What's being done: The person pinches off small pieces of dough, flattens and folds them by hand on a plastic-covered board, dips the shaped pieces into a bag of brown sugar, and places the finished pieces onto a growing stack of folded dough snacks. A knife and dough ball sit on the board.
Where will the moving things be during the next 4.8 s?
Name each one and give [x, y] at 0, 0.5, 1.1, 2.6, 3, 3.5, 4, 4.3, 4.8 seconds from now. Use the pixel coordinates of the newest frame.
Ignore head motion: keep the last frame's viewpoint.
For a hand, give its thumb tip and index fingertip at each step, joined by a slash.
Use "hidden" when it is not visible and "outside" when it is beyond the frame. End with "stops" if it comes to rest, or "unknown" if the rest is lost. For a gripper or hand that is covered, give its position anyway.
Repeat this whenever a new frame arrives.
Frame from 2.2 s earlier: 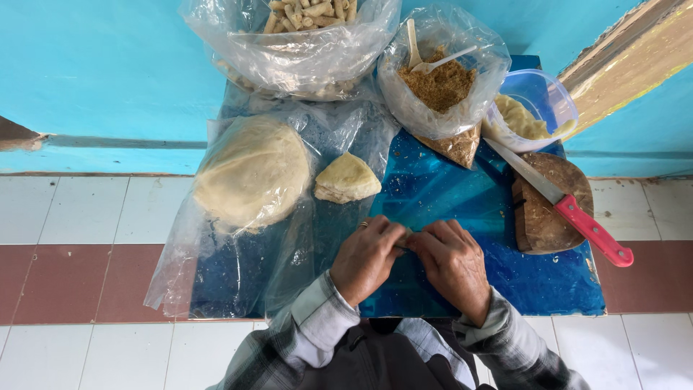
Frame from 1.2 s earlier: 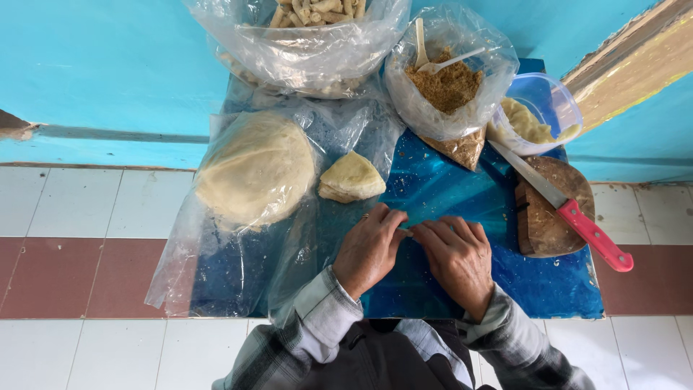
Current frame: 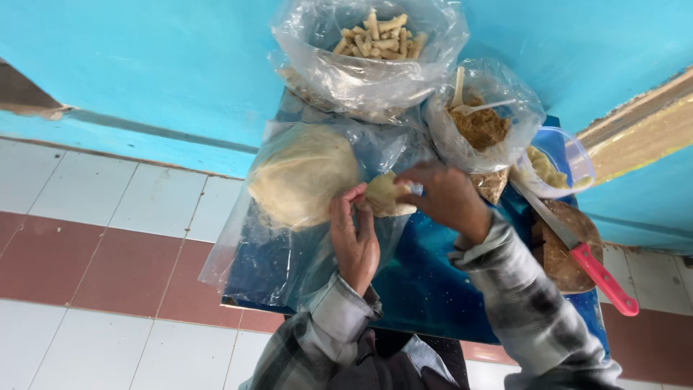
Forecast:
triangular dough wrapper: [384, 191] [380, 183] [378, 187] [387, 179] [432, 166] [446, 269] [432, 275] [438, 280] [438, 280]
left hand: [363, 205]/[363, 189] [360, 197]/[369, 189] [365, 213]/[372, 193] [375, 222]/[376, 197] [373, 222]/[377, 200] [437, 259]/[438, 243] [403, 289]/[411, 284] [410, 303]/[415, 290] [414, 306]/[419, 294]
right hand: [398, 194]/[395, 175] [389, 184]/[388, 181] [386, 199]/[389, 193] [393, 165]/[391, 165] [453, 158]/[448, 154] [449, 250]/[436, 245] [447, 311]/[433, 288] [527, 217]/[539, 192] [535, 199]/[539, 184]

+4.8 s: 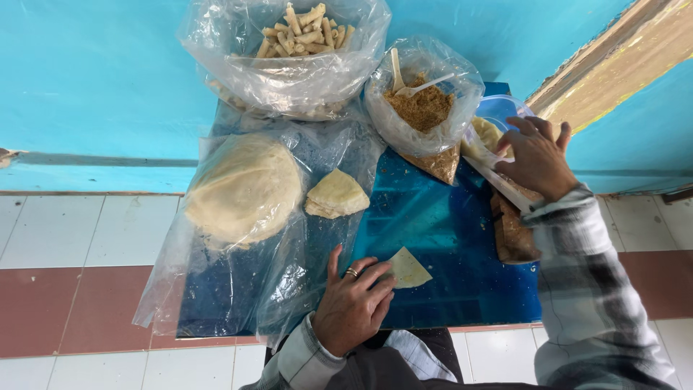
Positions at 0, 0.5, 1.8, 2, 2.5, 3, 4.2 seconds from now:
translucent plastic spoon: [420, 87] [420, 87] [420, 87] [420, 87] [420, 87] [421, 99] [440, 137]
left hand: [390, 297]/[393, 285] [391, 297]/[393, 284] [390, 298]/[393, 286] [390, 298]/[392, 286] [392, 300]/[394, 288] [390, 294]/[391, 284] [379, 273]/[371, 266]
right hand: [500, 167]/[501, 151] [419, 276]/[403, 252] [411, 300]/[415, 258] [418, 312]/[418, 274] [454, 268]/[459, 243] [429, 105]/[420, 96] [460, 137]/[457, 135]

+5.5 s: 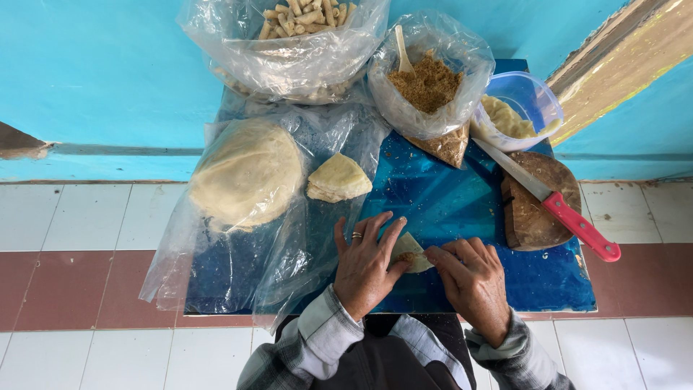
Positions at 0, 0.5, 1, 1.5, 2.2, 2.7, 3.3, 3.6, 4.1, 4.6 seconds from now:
translucent plastic spoon: [419, 256] [420, 256] [433, 206] [434, 75] stops
left hand: [406, 267]/[401, 221] [404, 267]/[399, 225] [388, 275]/[381, 263] [392, 272]/[383, 265] [400, 275]/[400, 261] [405, 278]/[405, 266] [397, 273]/[405, 267] [396, 265]/[404, 255] [403, 251]/[398, 244] [400, 260]/[404, 255]
right hand: [436, 263]/[429, 252] [437, 257]/[435, 249] [455, 207]/[450, 203] [459, 197]/[465, 195] [432, 275]/[442, 260] [435, 272]/[446, 260] [417, 285]/[418, 264] [417, 273]/[414, 265] [418, 274]/[413, 261] [413, 257]/[419, 251]

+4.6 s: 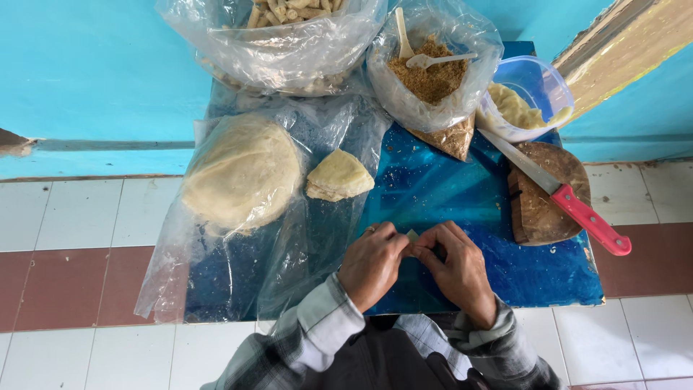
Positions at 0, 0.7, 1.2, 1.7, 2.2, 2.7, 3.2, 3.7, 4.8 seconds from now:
triangular dough wrapper: [410, 244] [411, 239] [416, 237] [419, 208] [368, 162] [383, 192] [395, 214] [398, 211] hidden
left hand: [401, 253]/[405, 247] [400, 249]/[408, 241] [397, 242]/[411, 234] [377, 201]/[388, 190] [366, 184]/[358, 160] [385, 201]/[376, 181] [402, 221]/[396, 209] [405, 221]/[390, 200] [346, 190]/[345, 170]
right hand: [415, 249]/[421, 243] [416, 249]/[418, 239] [426, 246]/[424, 232] [414, 230]/[422, 187] [401, 158]/[379, 144] [404, 202]/[402, 182] [413, 222]/[412, 206] [419, 216]/[408, 196] [354, 149]/[355, 143]

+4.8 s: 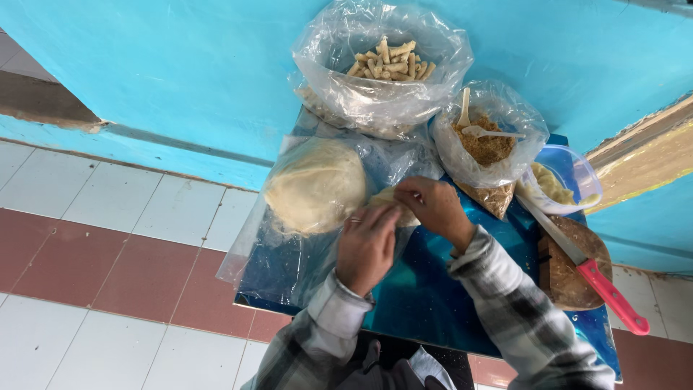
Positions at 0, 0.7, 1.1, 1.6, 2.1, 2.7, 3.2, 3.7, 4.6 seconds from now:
triangular dough wrapper: [394, 202] [440, 280] [441, 288] [441, 288] [442, 291] [445, 288] stops
left hand: [388, 228]/[393, 210] [416, 304]/[426, 289] [413, 309]/[419, 299] [418, 311]/[424, 298] [423, 314]/[427, 298] [424, 313]/[426, 299] [422, 298]/[429, 279] [421, 301]/[427, 283] [422, 308]/[425, 296]
right hand: [399, 195]/[400, 191] [450, 318]/[442, 297] [525, 213]/[541, 205] [549, 241]/[540, 207] [474, 302]/[446, 284] [534, 250]/[516, 246] [510, 246]/[511, 230] [468, 291]/[434, 271] [497, 145]/[491, 142]

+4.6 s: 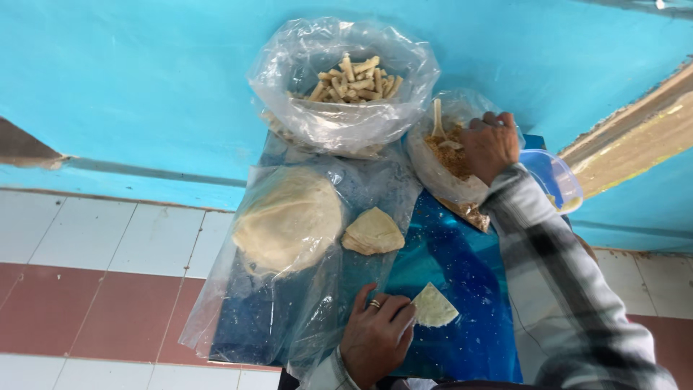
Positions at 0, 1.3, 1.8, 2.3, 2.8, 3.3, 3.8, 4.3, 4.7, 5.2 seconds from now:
triangular dough wrapper: [433, 308] [433, 308] [433, 308] [433, 308] [431, 297] [424, 300] stops
translucent plastic spoon: [455, 144] [470, 147] [472, 146] [476, 150] [431, 292] [426, 297] [439, 288] [471, 128] [461, 135] [461, 135]
left hand: [411, 324]/[414, 312] [398, 302]/[400, 291] [399, 302]/[400, 292] [398, 302]/[401, 291] [417, 312]/[416, 271] [413, 309]/[412, 273] [408, 317]/[408, 281] [396, 314]/[390, 310] [401, 313]/[398, 301] [404, 316]/[409, 304]
right hand: [472, 146]/[466, 142] [496, 144]/[492, 140] [497, 142]/[494, 138] [500, 153]/[496, 150] [450, 294]/[445, 286] [448, 300]/[442, 290] [464, 289]/[457, 282] [489, 135]/[489, 119] [447, 309]/[455, 298] [437, 313]/[442, 294]

